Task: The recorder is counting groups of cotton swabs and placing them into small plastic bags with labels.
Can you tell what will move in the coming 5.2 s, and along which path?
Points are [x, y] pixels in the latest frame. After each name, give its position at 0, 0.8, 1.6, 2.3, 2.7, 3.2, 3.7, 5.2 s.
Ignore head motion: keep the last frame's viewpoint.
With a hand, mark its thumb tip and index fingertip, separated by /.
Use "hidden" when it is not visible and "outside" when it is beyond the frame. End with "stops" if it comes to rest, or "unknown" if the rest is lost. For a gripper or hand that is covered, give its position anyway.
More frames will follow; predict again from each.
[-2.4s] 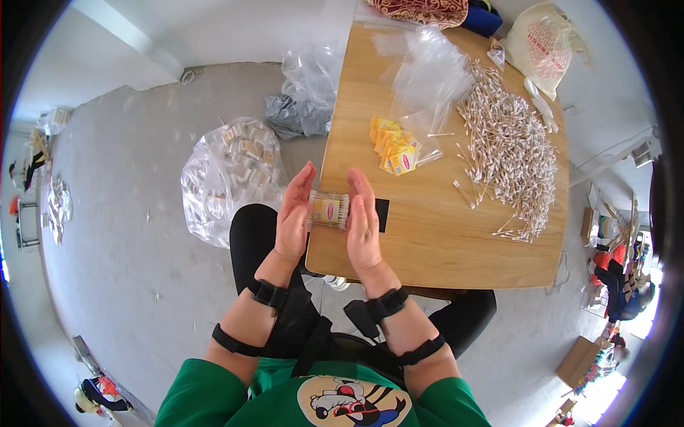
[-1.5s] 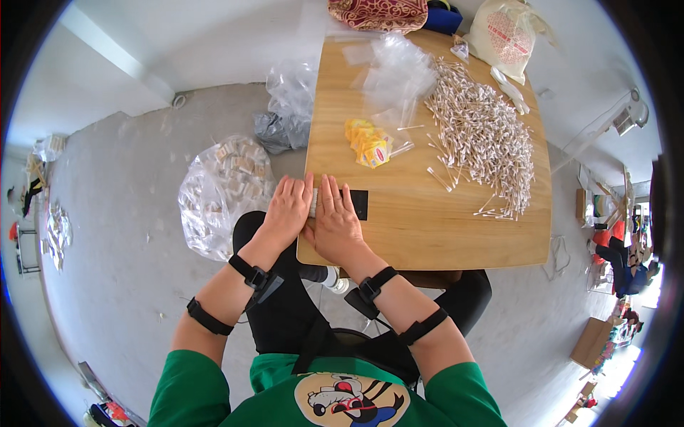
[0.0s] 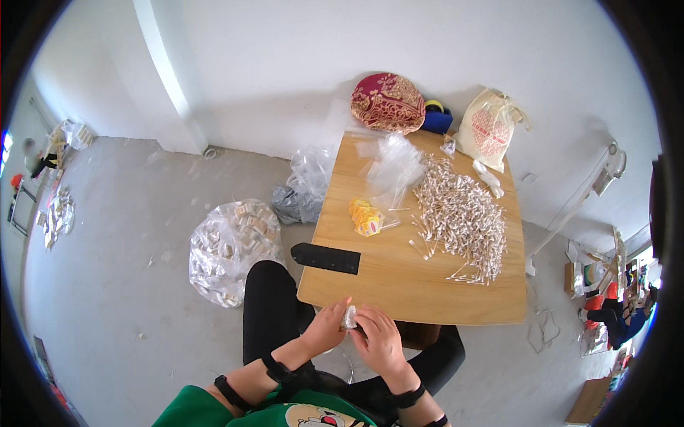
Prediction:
labelled packet of cotton swabs: [349, 318] [361, 326] [366, 326] [367, 325] [369, 323] [361, 332] [364, 333] [359, 292]
left hand: [345, 326]/[348, 297] [358, 336]/[363, 307] [368, 330]/[384, 292] [361, 335]/[373, 303] [364, 336]/[375, 306] [367, 351]/[381, 335] [368, 355]/[381, 346] [356, 283]/[364, 283]
right hand: [352, 332]/[355, 316] [363, 338]/[367, 335] [381, 338]/[388, 330] [366, 335]/[371, 334] [377, 326]/[383, 326] [386, 329]/[390, 323] [385, 328]/[383, 322] [365, 287]/[369, 291]

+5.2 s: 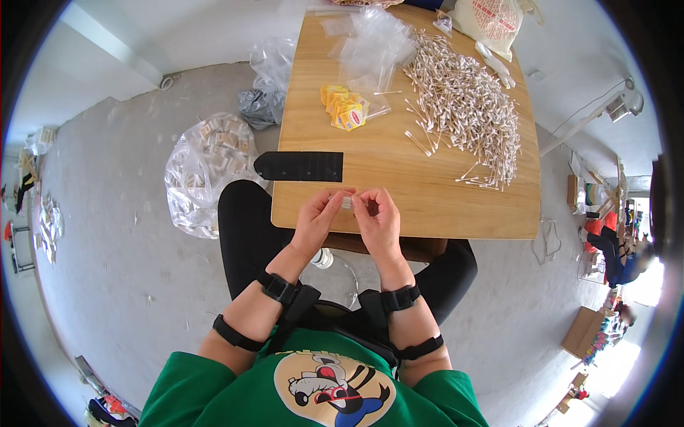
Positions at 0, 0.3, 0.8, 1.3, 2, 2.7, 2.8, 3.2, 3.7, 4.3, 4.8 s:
labelled packet of cotton swabs: [346, 205] [350, 199] [364, 238] [364, 244] [366, 239] [356, 231] [352, 221] [348, 212] [350, 222] [355, 246] [371, 289]
left hand: [341, 195]/[351, 193] [341, 191]/[352, 190] [354, 230]/[359, 226] [355, 233]/[359, 229] [362, 240]/[360, 235] [349, 230]/[332, 225] [346, 222]/[333, 218] [345, 209]/[346, 203] [345, 213]/[351, 205] [357, 250]/[360, 244] [374, 305]/[379, 299]
right hand: [354, 198]/[360, 202] [357, 195]/[362, 199] [377, 233]/[376, 233] [380, 240]/[381, 241] [365, 240]/[371, 238] [363, 229]/[374, 229] [363, 218]/[372, 219] [357, 212]/[365, 211] [358, 215]/[366, 214] [369, 234]/[377, 233] [375, 269]/[378, 267]

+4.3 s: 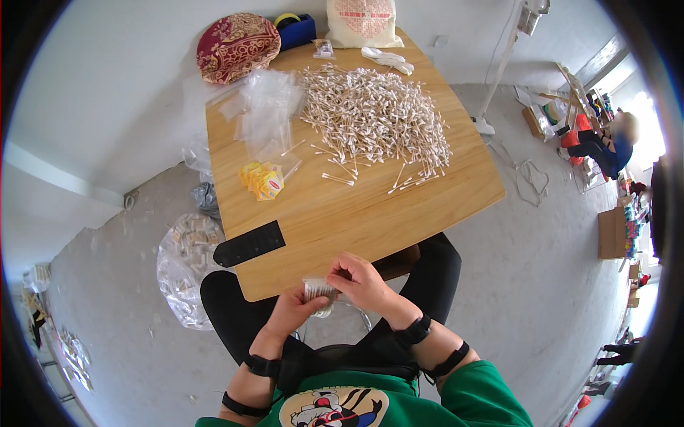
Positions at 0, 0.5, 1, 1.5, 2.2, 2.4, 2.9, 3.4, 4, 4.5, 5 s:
labelled packet of cotton swabs: [320, 296] [353, 325] [349, 313] [344, 239] [368, 245] [401, 259] [405, 254] [408, 250] [323, 279] [194, 318] hidden
left hand: [324, 298]/[327, 291] [362, 337]/[367, 329] [357, 326]/[359, 315] [329, 308]/[328, 307] [202, 309]/[206, 306] [196, 303]/[204, 301] [206, 265]/[190, 265] [208, 331]/[210, 331] [192, 349]/[208, 344] [208, 359]/[216, 343] [208, 329]/[211, 331]
right hand: [325, 282]/[331, 278] [347, 307]/[350, 304] [339, 295]/[344, 293] [337, 224]/[344, 223] [373, 223]/[379, 226] [411, 231]/[415, 239] [417, 221]/[420, 231] [410, 218]/[414, 228] [329, 246]/[335, 253] [193, 304]/[197, 302] [278, 276]/[277, 275]

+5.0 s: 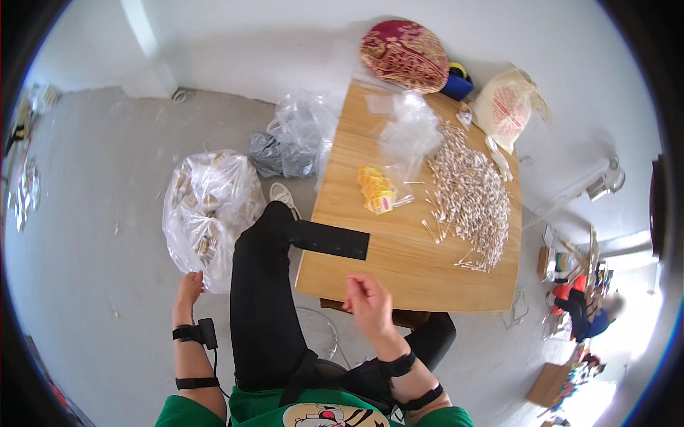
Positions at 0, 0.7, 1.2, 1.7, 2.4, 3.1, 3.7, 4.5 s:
small clear plastic bag: [401, 195] [410, 197] [399, 309] [386, 325] [376, 379] hidden hidden [306, 232]
left hand: [198, 270]/[198, 273] [395, 201]/[397, 197] [381, 301]/[377, 297] [370, 325]/[373, 319] [363, 358]/[357, 357] [330, 316]/[345, 291] [283, 233]/[295, 216] [321, 254]/[344, 231]
right hand: [351, 282]/[348, 280] [392, 282]/[391, 280] [396, 301]/[403, 287] [380, 325]/[379, 324] [395, 369]/[381, 367] [352, 320]/[326, 313] [400, 273]/[396, 267] [412, 259]/[411, 257]

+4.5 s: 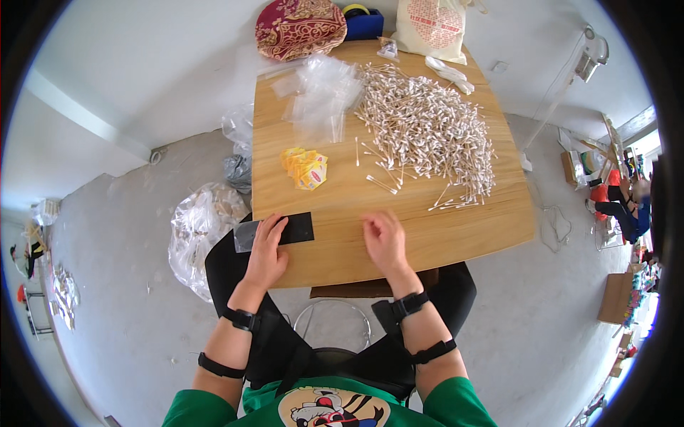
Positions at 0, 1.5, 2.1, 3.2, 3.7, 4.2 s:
left hand: [278, 249]/[287, 220] [338, 236]/[345, 232] [345, 220]/[350, 216] [336, 215]/[339, 206] [336, 215]/[334, 213] [332, 215]/[330, 211]
right hand: [371, 221]/[368, 219] [354, 176]/[358, 171] [404, 181]/[414, 176] [389, 218]/[387, 215] [399, 210]/[399, 209] [385, 212]/[380, 202]

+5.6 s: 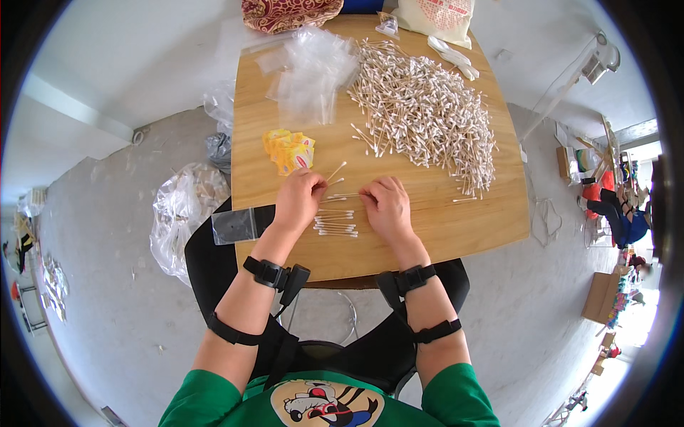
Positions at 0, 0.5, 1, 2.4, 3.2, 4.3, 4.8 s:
right hand: [366, 195]/[366, 193] [365, 183]/[362, 173] [359, 183]/[343, 177] [361, 232]/[357, 236] [362, 225]/[358, 228] [362, 216]/[357, 216] [342, 240]/[347, 205]

